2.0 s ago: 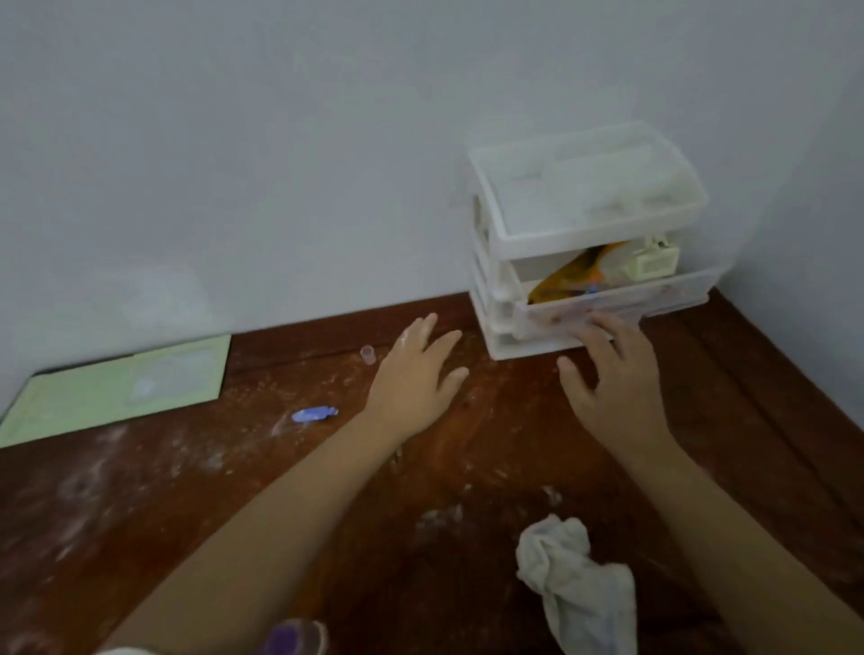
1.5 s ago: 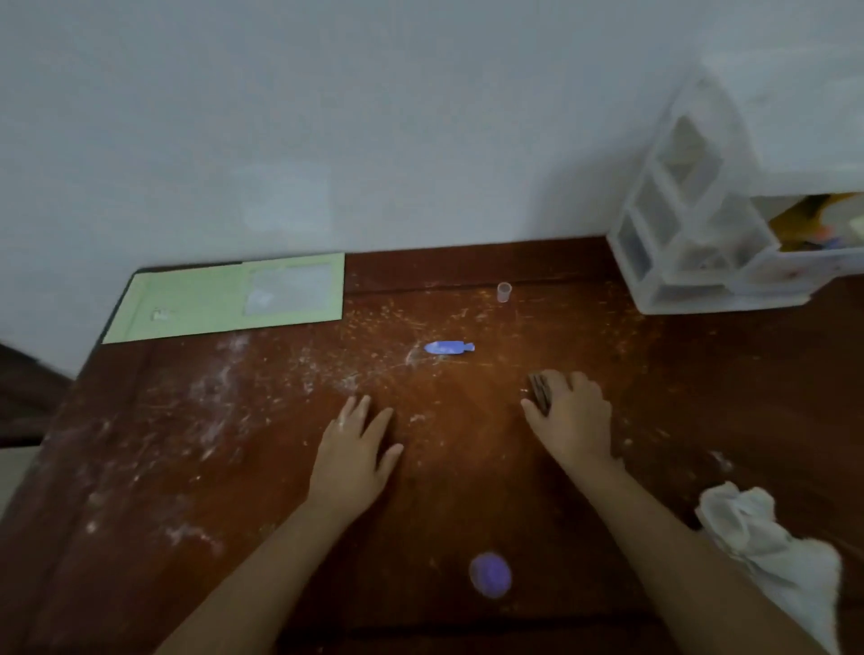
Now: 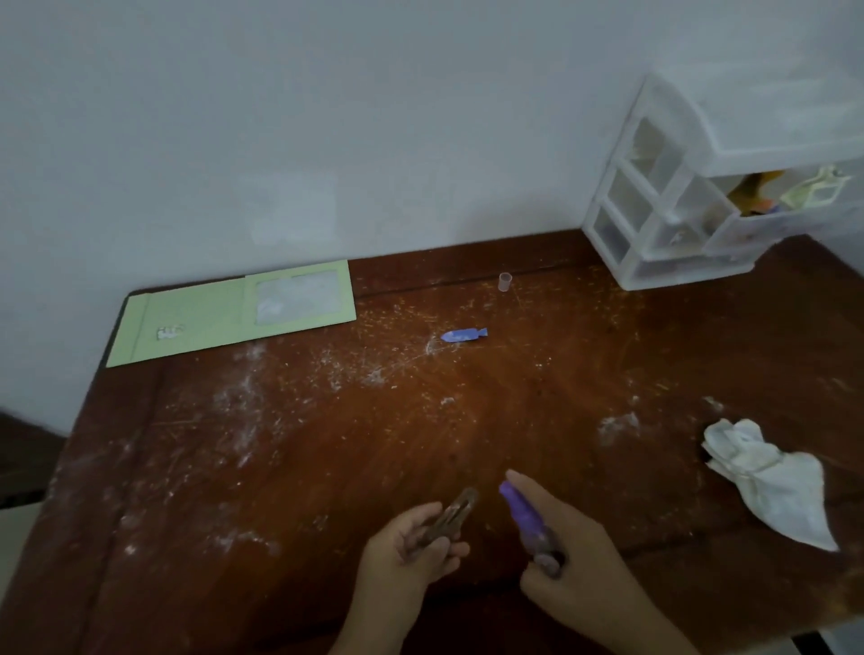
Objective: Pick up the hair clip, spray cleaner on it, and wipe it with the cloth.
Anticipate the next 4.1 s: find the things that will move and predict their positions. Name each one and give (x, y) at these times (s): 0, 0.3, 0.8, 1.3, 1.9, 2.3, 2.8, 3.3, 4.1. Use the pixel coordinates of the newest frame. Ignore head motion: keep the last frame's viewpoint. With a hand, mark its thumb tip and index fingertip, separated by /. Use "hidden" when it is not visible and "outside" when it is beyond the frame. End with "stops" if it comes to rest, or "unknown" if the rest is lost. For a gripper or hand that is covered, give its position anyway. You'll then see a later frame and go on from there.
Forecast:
brown hair clip: (443, 521) (446, 542) (446, 547) (443, 541) (453, 561) (445, 562) (432, 566) (439, 558) (441, 491)
spray bottle with purple top: (535, 531) (511, 560) (504, 556) (541, 537) (509, 588) (531, 593) (546, 556) (511, 559) (561, 469)
left hand: (441, 545)/(444, 504) (448, 553)/(454, 522) (449, 557)/(461, 526) (445, 552)/(452, 528) (454, 573)/(468, 551) (450, 575)/(462, 555) (439, 575)/(437, 547) (442, 573)/(435, 546) (420, 497)/(428, 486)
right hand: (520, 557)/(498, 468) (490, 577)/(470, 491) (463, 578)/(456, 494) (502, 543)/(499, 462) (479, 585)/(466, 551) (489, 590)/(487, 535) (504, 541)/(513, 476) (491, 567)/(482, 502) (515, 482)/(542, 422)

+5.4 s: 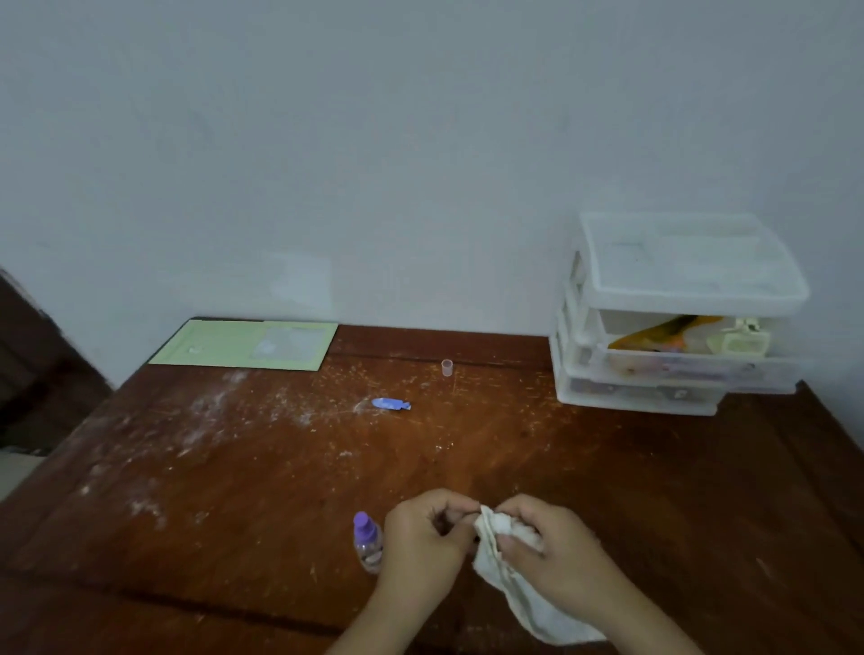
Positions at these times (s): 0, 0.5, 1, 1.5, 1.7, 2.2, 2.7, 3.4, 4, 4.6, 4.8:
brown hair clip: (466, 516) (430, 486) (482, 514) (461, 495) (467, 506) (478, 556) (533, 548) (525, 549) (528, 507) (659, 332) hidden
white cloth: (529, 581) (623, 573) (542, 580) (531, 574) (580, 523) (526, 566) (581, 563) (576, 599) (596, 580) (610, 592) (610, 592)
left hand: (473, 519)/(490, 522) (419, 473)/(427, 470) (465, 494)/(470, 481) (453, 484)/(482, 497) (460, 498)/(478, 510) (496, 555)/(511, 576) (540, 551)/(554, 553) (511, 547)/(512, 533) (514, 510)/(511, 508) (649, 318)/(651, 317) (652, 334)/(632, 347)
right hand: (492, 529)/(484, 529) (590, 503)/(585, 503) (514, 525)/(510, 515) (519, 537)/(520, 543) (559, 482)/(557, 475) (487, 529)/(479, 514) (575, 513)/(570, 504) (564, 543)/(549, 517) (581, 595)/(573, 583) (705, 359)/(719, 358) (696, 354)/(704, 366)

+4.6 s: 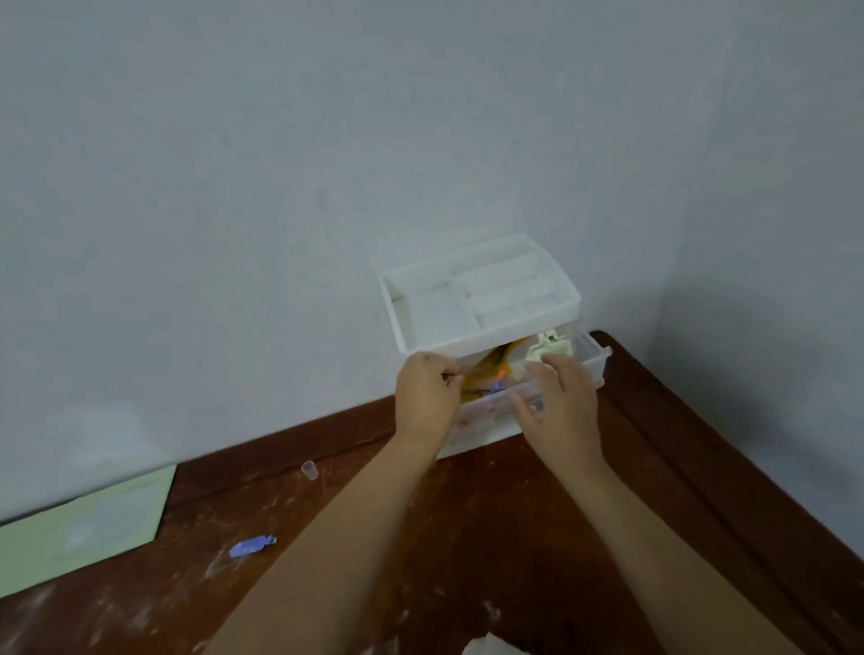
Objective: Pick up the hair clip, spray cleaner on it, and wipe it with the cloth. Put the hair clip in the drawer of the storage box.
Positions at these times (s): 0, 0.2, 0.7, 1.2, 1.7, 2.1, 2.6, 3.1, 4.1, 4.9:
blue hair clip: (252, 546) (252, 546) (252, 546) (252, 546) (236, 561) (220, 576) outside outside outside outside
left hand: (454, 369)/(459, 365) (466, 379)/(458, 394) (326, 485)/(327, 447) outside/(156, 621) (253, 540)/(278, 526) (211, 555)/(229, 556) outside outside outside outside
right hand: (514, 391)/(531, 380) (506, 388)/(523, 391) (459, 431)/(477, 407) outside outside/(269, 632) outside/(223, 642) outside outside outside outside

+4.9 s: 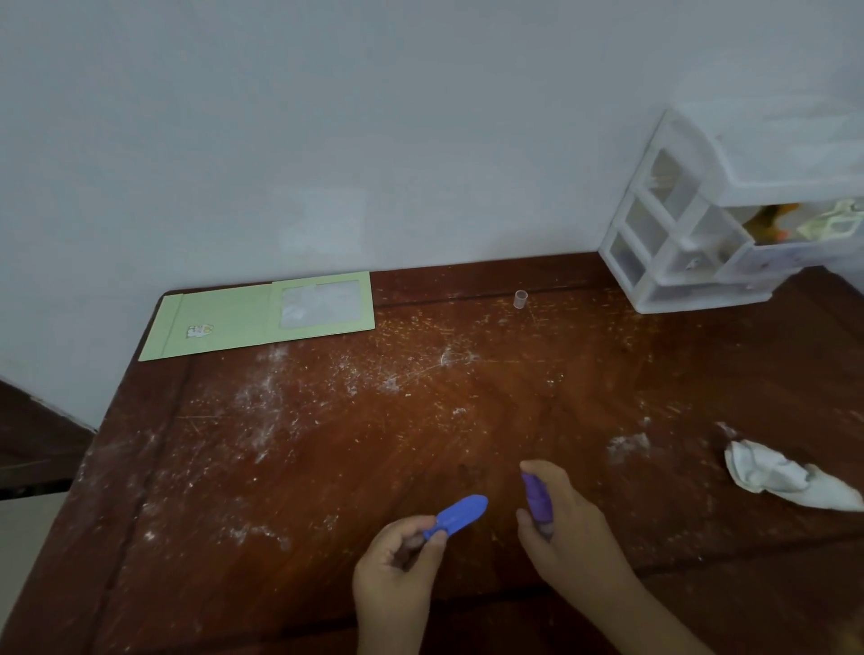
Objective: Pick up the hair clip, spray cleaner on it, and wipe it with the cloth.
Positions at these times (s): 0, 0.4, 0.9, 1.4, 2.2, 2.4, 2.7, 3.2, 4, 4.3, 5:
blue hair clip: (456, 517) (472, 473) (668, 442) (724, 507) (782, 465) (787, 479) (801, 501) (808, 491) (768, 472) (831, 525) (827, 524)
spray bottle with purple top: (541, 513) (546, 503) (563, 504) (581, 506) stops
white cloth: (790, 477) (790, 477) (774, 472) (826, 512) outside outside outside outside outside outside outside
left hand: (441, 536)/(443, 525) (450, 498)/(460, 483) (632, 464)/(668, 456) (713, 504)/(743, 511) (742, 476)/(772, 501) (766, 493)/(835, 514) (786, 518)/(839, 552) (766, 498)/(802, 510) (760, 483)/(810, 493) (812, 513)/outside (812, 532)/(848, 554)
right hand: (508, 509)/(506, 459) (518, 505)/(515, 454) (758, 502)/(752, 461) (742, 481)/(710, 460) outside (835, 466)/(820, 423) (798, 477)/(822, 440) (856, 460)/(856, 437) outside (830, 502)/(842, 466) outside

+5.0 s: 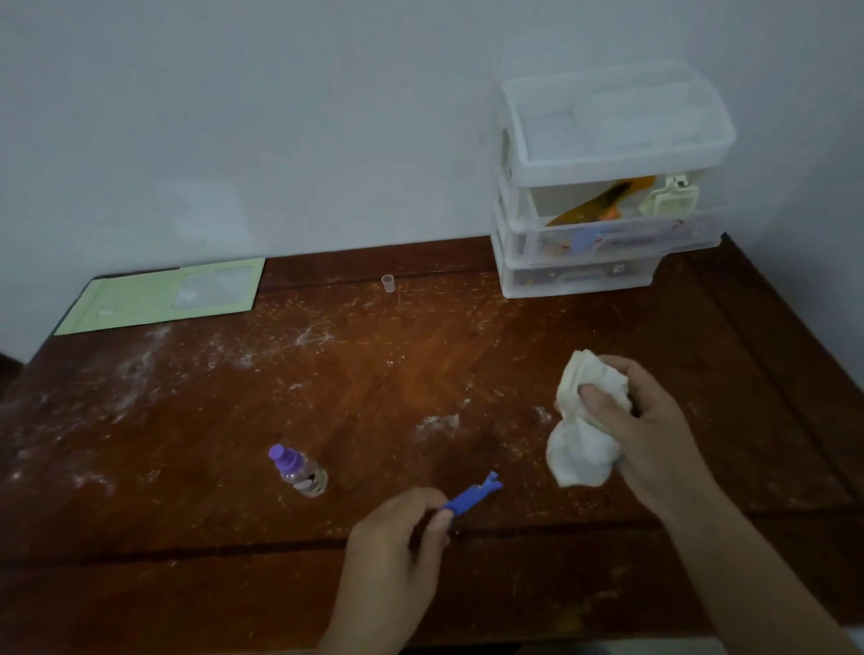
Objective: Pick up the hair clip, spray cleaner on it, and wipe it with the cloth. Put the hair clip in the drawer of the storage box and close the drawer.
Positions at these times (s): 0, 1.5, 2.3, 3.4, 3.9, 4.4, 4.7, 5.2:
blue hair clip: (470, 497) (461, 474) (494, 449) (587, 186) (630, 215) (619, 209) (619, 209) hidden
white cloth: (587, 419) (504, 473) (554, 433) hidden hidden hidden hidden hidden
clear plastic drawer with flower stickers: (624, 230) (624, 230) (624, 230) (624, 230) (624, 230) (624, 237) (617, 228) (600, 206)
left hand: (448, 503)/(461, 524) (463, 479)/(480, 487) (462, 461)/(476, 460) (556, 180)/(569, 169) (612, 195)/(612, 204) (554, 225)/(515, 174) (560, 205)/(514, 178) (538, 215)/(520, 187)
right hand: (564, 389)/(570, 368) (487, 481)/(479, 445) (543, 397)/(568, 389) (631, 222)/(644, 218) (636, 203)/(638, 226) (610, 243)/(652, 221) (611, 247)/(646, 222) (600, 245)/(618, 216)

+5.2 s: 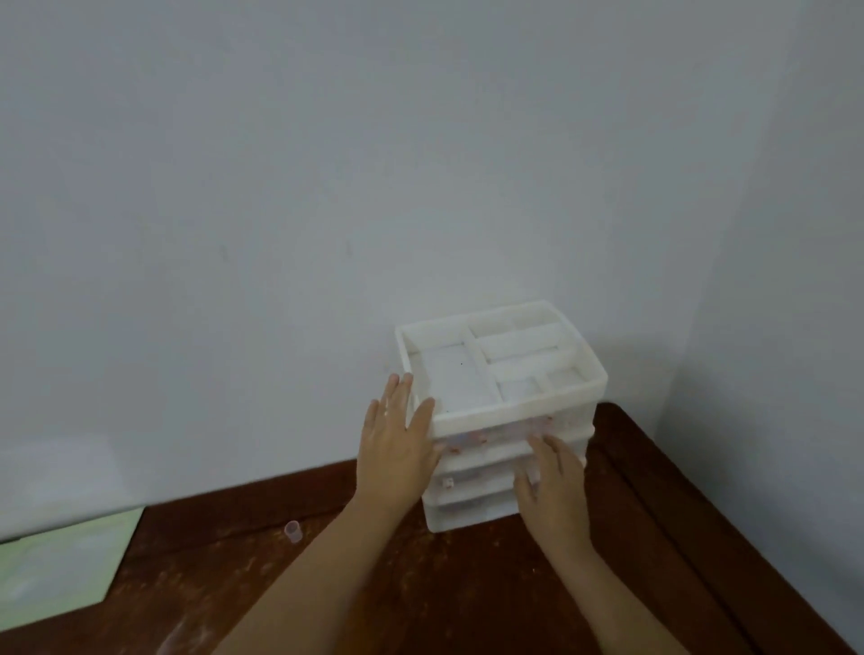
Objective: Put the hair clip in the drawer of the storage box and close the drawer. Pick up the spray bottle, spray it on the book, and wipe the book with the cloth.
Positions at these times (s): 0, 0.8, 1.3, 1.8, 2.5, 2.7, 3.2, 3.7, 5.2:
spray bottle with purple top: outside outside outside outside outside outside (26, 596) (54, 538) (58, 589)
clear plastic drawer with white stickers: (502, 473) (517, 496) (530, 496) (530, 496) (530, 496) hidden hidden hidden hidden
light green book: (61, 567) (61, 567) (61, 567) (61, 567) (61, 567) (61, 567) (61, 567) (61, 567) (14, 602)
left hand: (443, 463)/(421, 432) (438, 431)/(424, 384) (436, 451)/(425, 394) outside outside outside outside outside outside
right hand: (515, 479)/(525, 447) (519, 491)/(529, 494) (544, 582)/(549, 572) outside outside outside (25, 610)/(17, 557) (62, 550)/(53, 513) (37, 602)/(78, 535)

